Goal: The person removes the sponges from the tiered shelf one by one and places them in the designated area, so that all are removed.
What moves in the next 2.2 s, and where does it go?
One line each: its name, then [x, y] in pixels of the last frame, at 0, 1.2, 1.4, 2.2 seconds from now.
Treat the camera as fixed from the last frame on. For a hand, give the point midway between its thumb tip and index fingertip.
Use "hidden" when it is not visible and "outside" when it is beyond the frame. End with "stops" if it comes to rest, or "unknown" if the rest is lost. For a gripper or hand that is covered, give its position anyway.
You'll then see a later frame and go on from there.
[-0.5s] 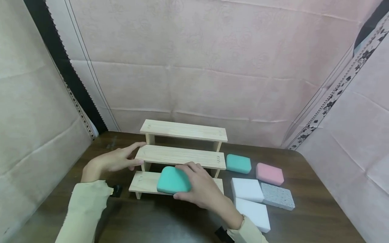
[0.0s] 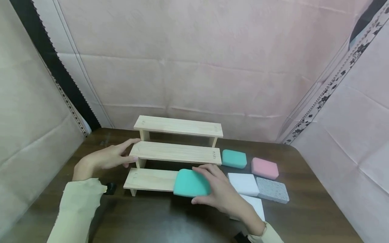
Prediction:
teal sponge: [191, 184] [280, 207] [290, 208] [292, 216]
white rectangular sponge: [251, 207] [251, 207] [253, 210] [254, 215]
right hand: [190, 184] [278, 206] [288, 207] [287, 214]

